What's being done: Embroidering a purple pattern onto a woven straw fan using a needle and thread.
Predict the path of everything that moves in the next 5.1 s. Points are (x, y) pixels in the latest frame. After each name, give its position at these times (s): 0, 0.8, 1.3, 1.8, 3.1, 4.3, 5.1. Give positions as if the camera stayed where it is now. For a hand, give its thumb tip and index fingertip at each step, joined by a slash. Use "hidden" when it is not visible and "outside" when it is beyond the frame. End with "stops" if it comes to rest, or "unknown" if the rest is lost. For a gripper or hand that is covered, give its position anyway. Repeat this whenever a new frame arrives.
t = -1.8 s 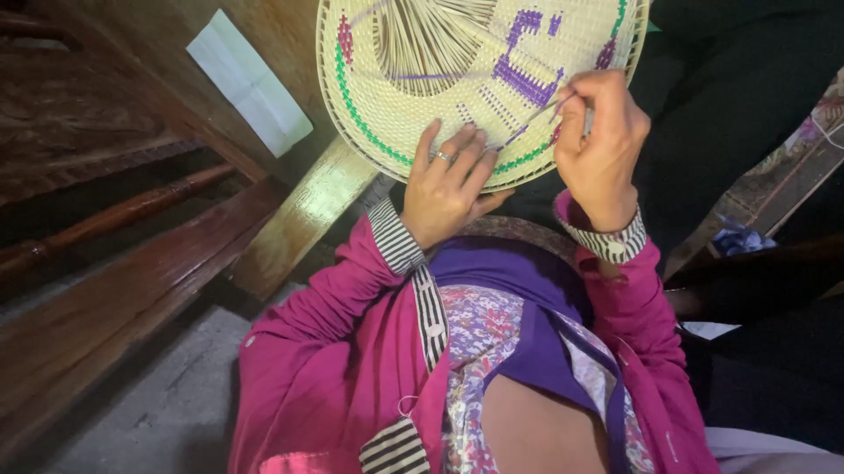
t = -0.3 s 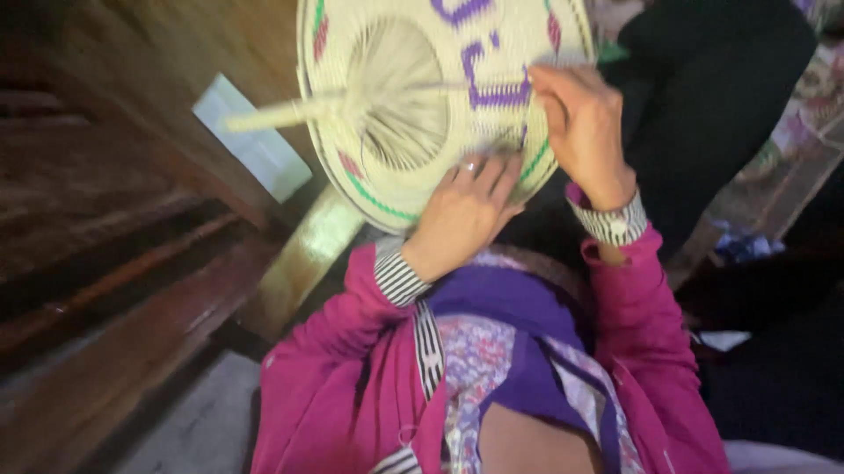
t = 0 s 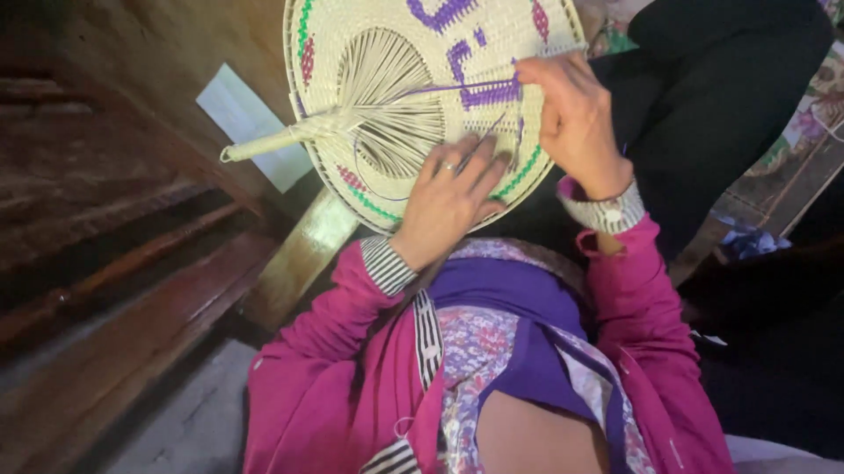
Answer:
round woven straw fan: (435, 82) (422, 92) (420, 94) (420, 94) (430, 92) stops
purple straw thread: (464, 86) (530, 175) (520, 130) (560, 205) (528, 108) (543, 49) (539, 88)
left hand: (504, 206)/(508, 150) (517, 192)/(512, 119) (511, 184)/(507, 122) (506, 199)/(522, 137) (513, 199)/(505, 146) (515, 201)/(520, 157) (519, 217)/(504, 161)
right hand: (550, 103)/(519, 72) (538, 224)/(547, 189) (531, 192)/(516, 170) (550, 221)/(533, 201) (543, 107)/(536, 108) (542, 67)/(544, 56) (543, 92)/(540, 87)

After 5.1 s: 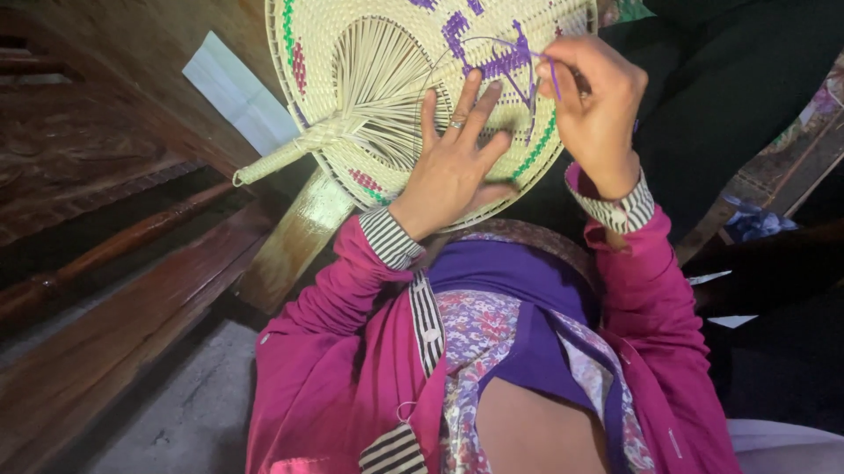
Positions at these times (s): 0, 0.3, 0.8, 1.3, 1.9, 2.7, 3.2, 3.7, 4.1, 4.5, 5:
round woven straw fan: (430, 68) (426, 70) (428, 68) (427, 72) (424, 67) (411, 68) (426, 55) (426, 55) (410, 77) stops
purple straw thread: (543, 59) (518, 99) (543, 38) (517, 47) (515, 94) (524, 155) (531, 139) (534, 115) (527, 133) stops
left hand: (518, 200)/(504, 140) (486, 183)/(501, 129) (493, 221)/(520, 148) (495, 219)/(515, 153) (494, 214)/(515, 152) (520, 192)/(508, 110) (519, 132)/(524, 105) (530, 110)/(534, 88) (452, 132)/(451, 102) (515, 89)/(509, 66) (522, 90)/(536, 66)
right hand: (548, 64)/(545, 58) (542, 100)/(540, 98) (544, 61)/(546, 55) (538, 60)/(540, 58) (544, 56)/(538, 63) (521, 230)/(524, 203) (524, 185)/(529, 148) (537, 163)/(534, 137) (538, 172)/(527, 155) (535, 165)/(526, 162) (543, 171)/(534, 166)

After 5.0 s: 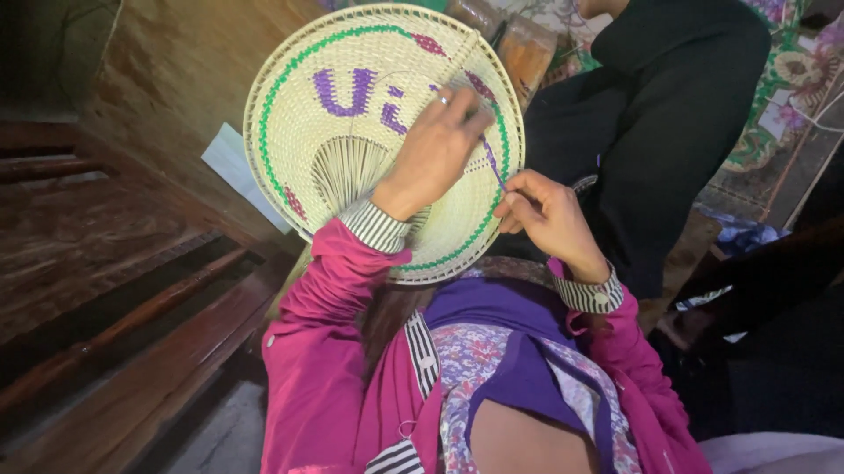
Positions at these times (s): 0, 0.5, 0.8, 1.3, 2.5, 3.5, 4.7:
round woven straw fan: (384, 144) (383, 143) (384, 145) (398, 142) (402, 144) (411, 139) (408, 146)
purple straw thread: (496, 169) (494, 168) (493, 168) (504, 187) (518, 219) (488, 132) (502, 171)
left hand: (480, 138)/(488, 119) (490, 142)/(480, 123) (477, 142)/(473, 137) (475, 152)/(487, 126) (486, 162)/(478, 144) (462, 124)/(466, 117) (463, 138)/(461, 99)
right hand: (513, 202)/(505, 199) (517, 204)/(500, 192) (512, 203)/(501, 199) (527, 240)/(516, 226) (553, 292)/(552, 293) (518, 191)/(508, 172) (518, 198)/(514, 185)

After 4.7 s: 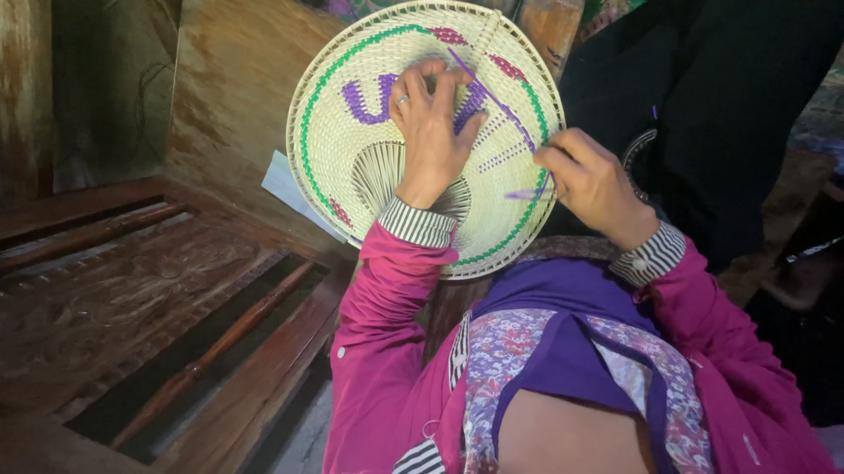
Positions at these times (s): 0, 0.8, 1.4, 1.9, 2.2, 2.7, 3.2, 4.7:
purple straw thread: (525, 145) (521, 149) (515, 187) (514, 159) (514, 159) (515, 155) (514, 158) (577, 179)
left hand: (481, 117)/(469, 79) (481, 122)/(461, 53) (486, 123)/(479, 81) (502, 130)/(487, 93) (493, 122)/(484, 86) (485, 128)/(493, 104) (482, 131)/(497, 111) (553, 204)/(554, 154)
right hand: (547, 169)/(539, 157) (549, 174)/(534, 154) (560, 195)/(555, 189) (545, 188)/(543, 161) (542, 175)/(538, 157) (551, 183)/(548, 169) (558, 188)/(550, 177) (614, 190)/(606, 170)

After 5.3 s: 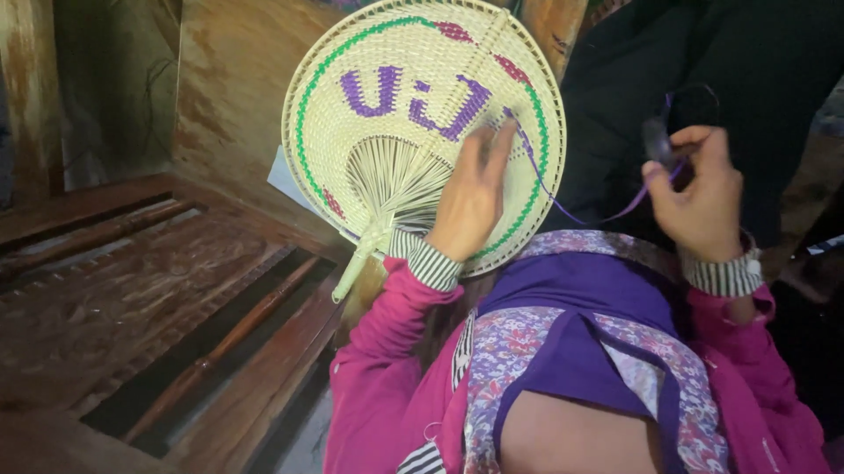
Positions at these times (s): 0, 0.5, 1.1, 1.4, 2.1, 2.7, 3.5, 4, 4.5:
round woven straw fan: (425, 134) (423, 131) (423, 131) (423, 131) (416, 118) (410, 128) (413, 131) (413, 131) (428, 131)
purple straw thread: (620, 213) (667, 94) (560, 201) (604, 85) (614, 191) (509, 178) (489, 101) (435, 127) (578, 178)
knife with curved horn handle: (658, 142) (719, 159) (619, 124) (631, 106) (632, 120) (616, 118) (615, 116) (614, 124) (611, 204)
left hand: (500, 171)/(511, 120) (535, 184)/(534, 147) (531, 115)/(542, 78) (536, 127)/(553, 105) (512, 246)/(511, 195) (522, 212)/(526, 195) (510, 205)/(513, 194) (426, 161)/(433, 154) (541, 175)/(524, 167)
right hand: (656, 168)/(678, 141) (801, 134)/(807, 84) (615, 148)/(728, 49) (579, 124)/(596, 138) (583, 147)/(606, 101) (567, 154)/(583, 118) (566, 152)/(576, 122) (566, 160)/(572, 133) (635, 189)/(619, 178)

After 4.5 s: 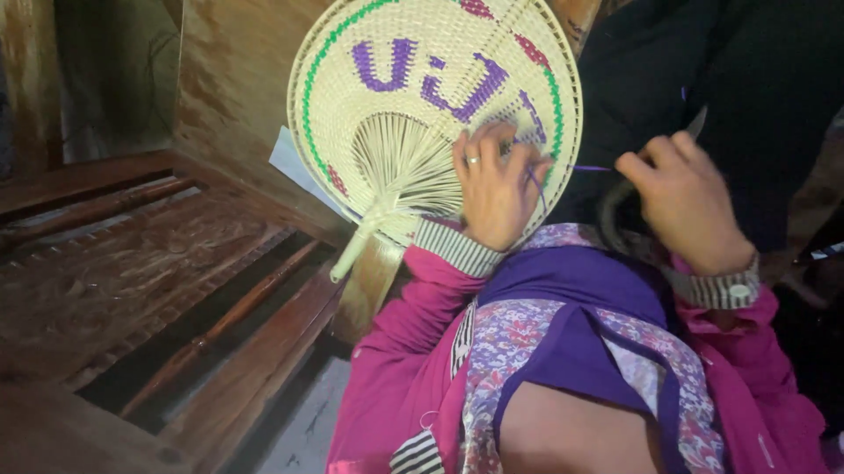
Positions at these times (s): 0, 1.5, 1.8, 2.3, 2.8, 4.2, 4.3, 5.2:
purple straw thread: (587, 167) (544, 126) (546, 117) (543, 123) (537, 126) (616, 127) (624, 71) (724, 58)
knife with curved horn handle: (620, 195) (678, 143) stops
left hand: (549, 163)/(532, 155) (519, 132)/(536, 112) (523, 124)/(526, 120) (522, 122)/(532, 108) (518, 120)/(528, 102) (528, 131)/(539, 98) (529, 131)/(536, 90) (545, 142)/(535, 91)
right hand: (645, 180)/(628, 168) (573, 149)/(560, 139) (576, 131)/(560, 116) (550, 136)/(549, 132) (547, 136)/(542, 145) (620, 144)/(603, 113) (633, 162)/(617, 126) (700, 74)/(642, 70)

